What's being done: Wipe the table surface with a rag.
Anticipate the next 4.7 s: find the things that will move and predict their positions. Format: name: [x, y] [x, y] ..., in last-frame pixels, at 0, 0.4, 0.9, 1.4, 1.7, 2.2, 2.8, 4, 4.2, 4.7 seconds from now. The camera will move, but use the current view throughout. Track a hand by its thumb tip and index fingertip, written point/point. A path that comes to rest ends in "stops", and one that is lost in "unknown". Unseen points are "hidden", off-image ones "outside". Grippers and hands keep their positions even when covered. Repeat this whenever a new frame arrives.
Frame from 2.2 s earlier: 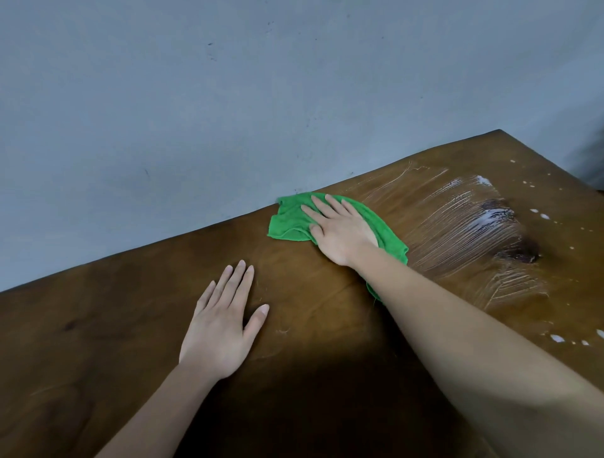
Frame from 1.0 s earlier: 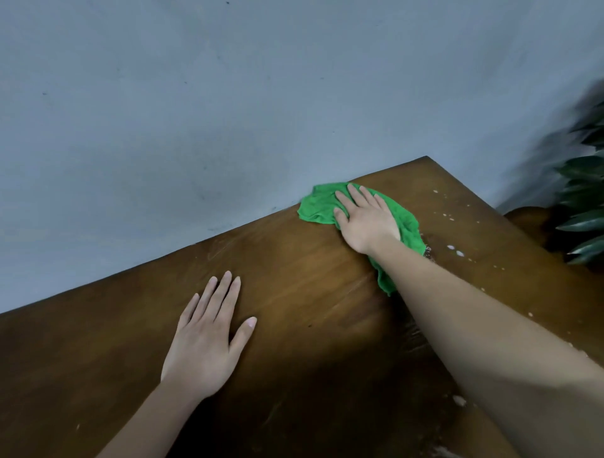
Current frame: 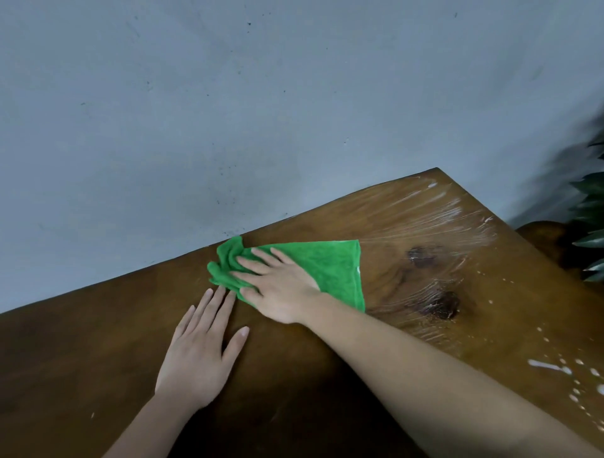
green cleaning rag: [293, 270] [272, 258] [422, 211] [498, 238] [459, 273] [350, 430] [528, 301] outside outside outside
left hand: [244, 325]/[230, 286] [238, 323]/[222, 286] [283, 303]/[265, 265] [297, 299]/[282, 262] [296, 301]/[285, 264] [294, 310]/[291, 273] [330, 315]/[322, 275] [325, 371]/[331, 323] [327, 369]/[332, 320] [334, 360]/[332, 313]
right hand: [241, 285]/[233, 268] [247, 253]/[239, 235] [401, 199]/[396, 183] [474, 210]/[477, 194] [412, 262]/[414, 236] [282, 444]/[292, 383] [491, 282]/[489, 256] outside outside [585, 399]/[569, 354]

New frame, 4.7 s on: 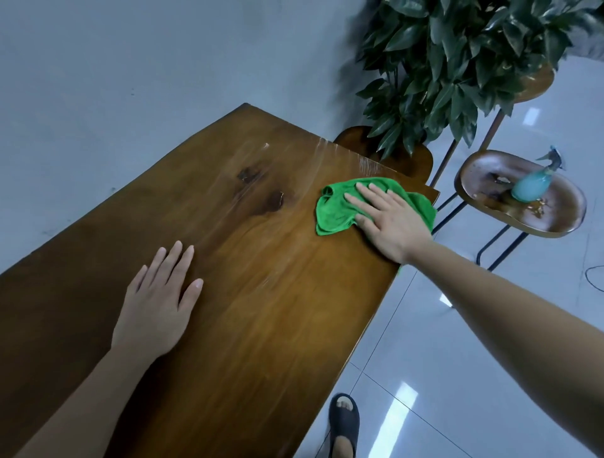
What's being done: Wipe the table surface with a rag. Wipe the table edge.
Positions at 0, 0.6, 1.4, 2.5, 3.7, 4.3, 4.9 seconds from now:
green cleaning rag: [373, 205] [364, 205] [270, 168] [402, 189] [291, 148] [292, 140] [265, 130]
left hand: [197, 278]/[188, 247] [198, 274]/[186, 244] [216, 247]/[198, 220] [296, 224]/[283, 196] [300, 143]/[281, 130] [290, 134]/[271, 123] [288, 129]/[268, 119]
right hand: [356, 212]/[347, 193] [321, 219]/[310, 195] [242, 162]/[236, 147] [394, 175]/[396, 161] [273, 118]/[271, 127] [283, 124]/[273, 121] [256, 110]/[248, 104]

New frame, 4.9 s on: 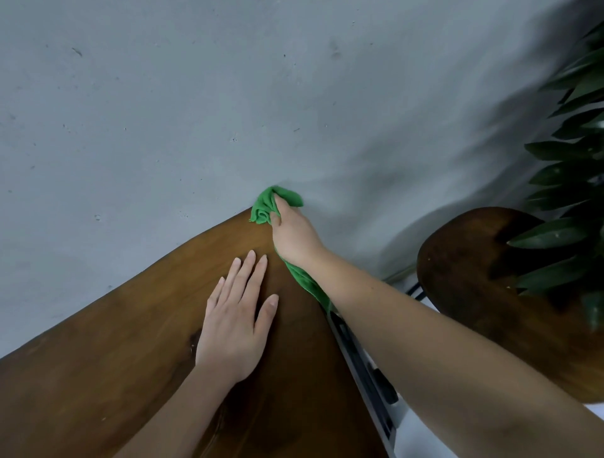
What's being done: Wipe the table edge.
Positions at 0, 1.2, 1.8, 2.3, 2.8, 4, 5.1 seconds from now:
green cleaning rag: [287, 238] [322, 313] outside outside outside outside outside
left hand: [272, 291]/[262, 254] [291, 349]/[279, 296] [314, 443]/[314, 361] outside/[337, 442] outside outside outside
right hand: [276, 213]/[277, 195] [320, 305]/[324, 278] outside outside outside outside outside

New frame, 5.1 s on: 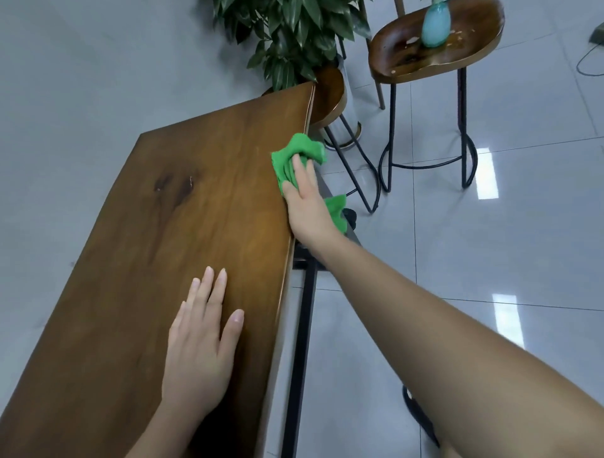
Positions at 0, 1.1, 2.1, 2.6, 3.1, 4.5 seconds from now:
green cleaning rag: [304, 178] [296, 206] outside outside outside outside
left hand: [235, 306]/[222, 270] [233, 322]/[222, 277] outside outside outside outside
right hand: [286, 180]/[295, 151] [282, 214]/[305, 176] outside outside outside outside

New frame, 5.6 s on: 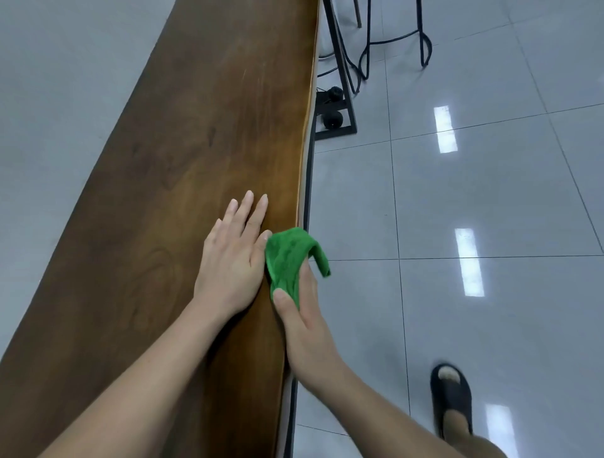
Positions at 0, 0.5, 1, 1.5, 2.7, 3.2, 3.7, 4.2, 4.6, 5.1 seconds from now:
green cleaning rag: [293, 269] [307, 160] [294, 282] [305, 165] [276, 441] outside outside outside outside outside
left hand: [263, 228]/[262, 194] [267, 220]/[262, 188] [261, 220]/[260, 189] [266, 218]/[259, 188] outside/[220, 417] outside/[219, 417] outside outside outside outside
right hand: [277, 287]/[295, 242] [290, 162]/[309, 131] [273, 297]/[294, 253] [289, 169]/[309, 135] outside/[283, 386] outside/[277, 420] outside outside outside outside

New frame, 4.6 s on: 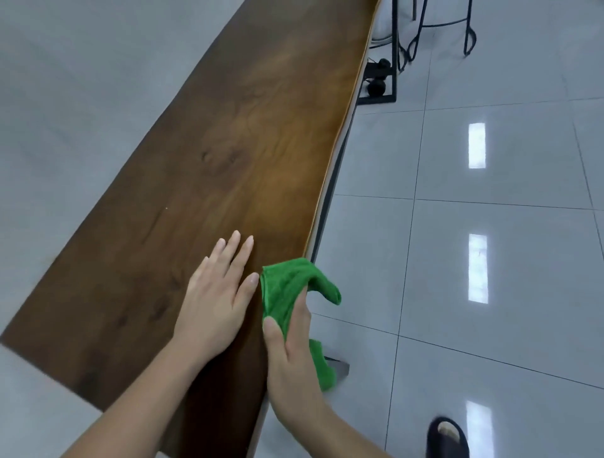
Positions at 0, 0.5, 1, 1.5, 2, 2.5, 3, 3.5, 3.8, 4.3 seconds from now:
green cleaning rag: [296, 307] [308, 216] [247, 419] [223, 440] [195, 437] [181, 442] [171, 446] [118, 364] [67, 333] [68, 350]
left hand: [252, 270]/[249, 236] [224, 327]/[230, 279] [200, 375]/[207, 323] [182, 391]/[192, 346] [134, 442]/[131, 428] [128, 440]/[112, 429] [171, 437]/[121, 454] [75, 360]/[53, 378] [37, 331]/[18, 343] [47, 348]/[18, 358]
right hand: [270, 315]/[301, 273] [296, 222]/[322, 192] [228, 434]/[267, 376] outside/[207, 439] outside/[140, 448] [128, 388]/[116, 377] [119, 346]/[121, 314] [122, 341]/[121, 310] [112, 344]/[119, 309] [118, 341]/[118, 310]

